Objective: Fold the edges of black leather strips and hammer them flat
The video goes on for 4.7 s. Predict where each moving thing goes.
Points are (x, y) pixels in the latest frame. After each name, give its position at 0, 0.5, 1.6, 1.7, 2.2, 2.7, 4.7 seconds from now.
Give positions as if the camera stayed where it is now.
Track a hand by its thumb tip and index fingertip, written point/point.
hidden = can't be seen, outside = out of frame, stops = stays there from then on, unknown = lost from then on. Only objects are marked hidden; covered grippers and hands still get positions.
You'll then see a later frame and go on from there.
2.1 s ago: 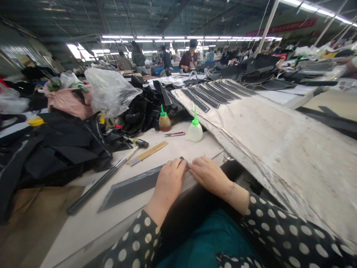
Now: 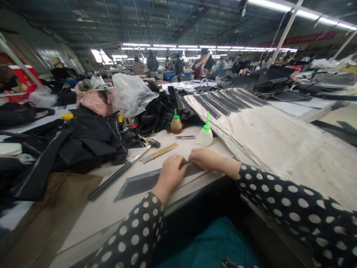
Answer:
black leather strip: (159, 177) (161, 178) (190, 196) (185, 190) (185, 193) (185, 193) (192, 190)
left hand: (187, 166)/(186, 164) (186, 169)/(186, 171) (164, 172)/(165, 160) (165, 172)/(165, 164) (158, 172)/(163, 170) (155, 176)/(161, 176) (148, 160)/(162, 161)
right hand: (191, 160)/(190, 163) (192, 168)/(192, 170) (174, 168)/(169, 163) (171, 168)/(166, 165) (170, 168)/(166, 169) (174, 171)/(173, 172) (190, 193)/(190, 190)

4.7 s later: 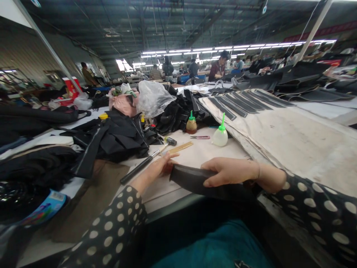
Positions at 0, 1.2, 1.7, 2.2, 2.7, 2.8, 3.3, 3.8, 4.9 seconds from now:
black leather strip: (208, 182) (186, 171) (187, 169) (190, 167) (186, 170) stops
left hand: (168, 153)/(179, 156) (155, 169)/(159, 168) (155, 168)/(159, 170) (154, 171)/(158, 166) (163, 172)/(171, 164) (163, 172)/(172, 166) (171, 174)/(171, 175) (176, 170)/(181, 168) (189, 167)/(197, 166)
right hand: (206, 183)/(206, 181) (168, 168)/(163, 169) (167, 168)/(163, 171) (167, 172)/(167, 174) (181, 167)/(174, 164) (184, 167)/(176, 165) (183, 169)/(182, 171) (196, 164)/(189, 162) (207, 163)/(200, 164)

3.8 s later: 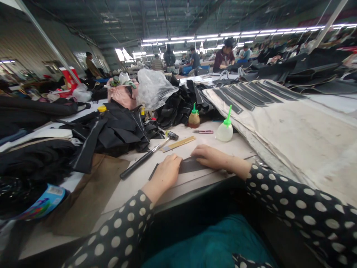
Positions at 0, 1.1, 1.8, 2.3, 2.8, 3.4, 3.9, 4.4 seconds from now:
black-handled hammer: (149, 155) (149, 155) (151, 153) (149, 151) (129, 200) (139, 192) (147, 186) (160, 172)
left hand: (178, 166)/(183, 164) (192, 163)/(200, 162) (147, 160)/(147, 155) (146, 159)/(146, 164) (112, 228)/(111, 231) unknown
right hand: (198, 160)/(191, 158) (210, 159)/(203, 160) (204, 165)/(200, 157) (197, 178)/(192, 175) stops

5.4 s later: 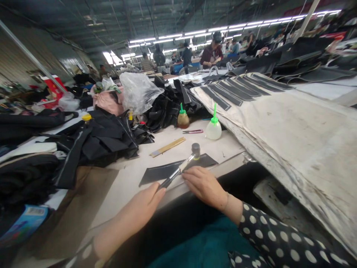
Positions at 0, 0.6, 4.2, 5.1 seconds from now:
black-handled hammer: (172, 177) (179, 172) (135, 163) (135, 163)
left hand: (163, 186)/(161, 196) (173, 177)/(168, 187) (178, 165)/(181, 161) (177, 165)/(181, 163)

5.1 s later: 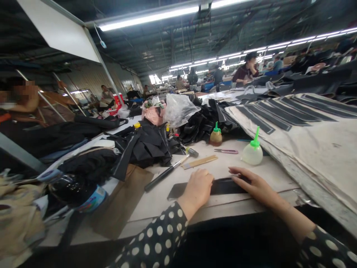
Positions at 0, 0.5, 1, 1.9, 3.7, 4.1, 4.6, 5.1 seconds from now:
black leather strip: (213, 187) (211, 184) (176, 166) (152, 140) stops
black leather strip: (255, 120) (255, 120) (255, 120) (255, 120) (255, 120) (255, 116) (232, 83) (209, 175)
left hand: (213, 185)/(216, 184) (204, 178)/(216, 176) (173, 167)/(183, 157) (207, 163)/(212, 162) (209, 166)/(212, 170) (208, 166)/(212, 170) (207, 166)/(212, 167) (200, 175)/(201, 165)
right hand: (237, 180)/(231, 171) (246, 175)/(238, 171) (242, 176)/(235, 171) (241, 178)/(235, 177) (261, 118)/(267, 124) (265, 124)/(278, 118) (229, 77)/(224, 66) (243, 172)/(224, 157)

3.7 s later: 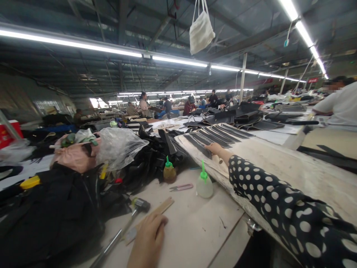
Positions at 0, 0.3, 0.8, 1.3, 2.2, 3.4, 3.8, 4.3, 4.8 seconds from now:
black leather strip: (198, 146) (197, 146) (167, 125) outside outside outside outside outside outside
left hand: (163, 223)/(168, 225) (163, 224)/(168, 226) (161, 224)/(168, 223) (150, 254)/(151, 229) outside/(123, 239) (189, 241)/(194, 232) (188, 241)/(192, 226) (190, 242)/(194, 233) (190, 243)/(196, 234)
right hand: (202, 146)/(207, 150) (206, 150)/(213, 144) (167, 116)/(160, 105) (200, 235)/(177, 213) (210, 239)/(197, 219) (199, 231)/(194, 226) (200, 237)/(199, 237) (199, 239)/(198, 238) (204, 243)/(202, 242)

